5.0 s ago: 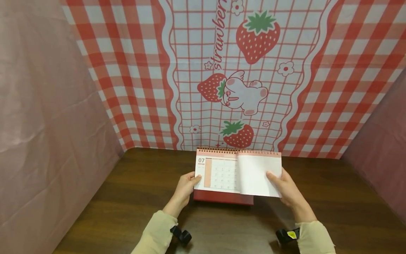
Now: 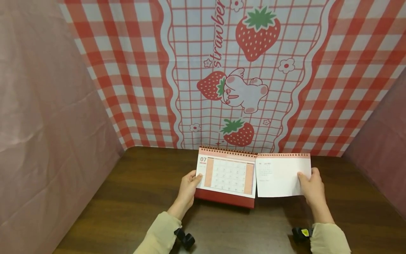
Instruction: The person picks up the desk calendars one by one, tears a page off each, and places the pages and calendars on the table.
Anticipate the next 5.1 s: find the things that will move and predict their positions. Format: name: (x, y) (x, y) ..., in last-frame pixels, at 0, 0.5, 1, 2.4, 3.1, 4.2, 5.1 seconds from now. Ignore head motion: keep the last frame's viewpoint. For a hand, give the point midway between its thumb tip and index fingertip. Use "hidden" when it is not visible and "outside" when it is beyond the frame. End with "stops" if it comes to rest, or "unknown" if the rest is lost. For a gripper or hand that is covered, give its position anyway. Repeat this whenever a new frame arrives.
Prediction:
spiral desk calendar with red base: (226, 177) (228, 179) (231, 181) (233, 186) (234, 187) hidden (205, 168)
white calendar page with pink edge: (284, 175) (286, 175) (290, 176) (297, 174) (298, 169) hidden (319, 181)
left hand: (207, 172) (208, 173) (210, 174) (213, 176) (214, 176) unknown
right hand: (307, 172) (311, 171) (316, 172) (324, 165) (324, 157) unknown

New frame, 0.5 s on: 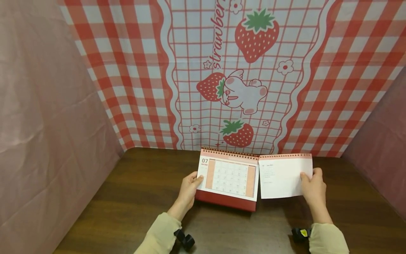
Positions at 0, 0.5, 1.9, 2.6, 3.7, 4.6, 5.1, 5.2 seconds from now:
spiral desk calendar with red base: (228, 179) (230, 182) (233, 187) (233, 188) hidden (205, 169) stops
white calendar page with pink edge: (285, 176) (289, 177) (296, 174) (297, 170) hidden (318, 181) (308, 184) (308, 184)
right hand: (310, 172) (315, 172) (323, 166) (323, 158) unknown

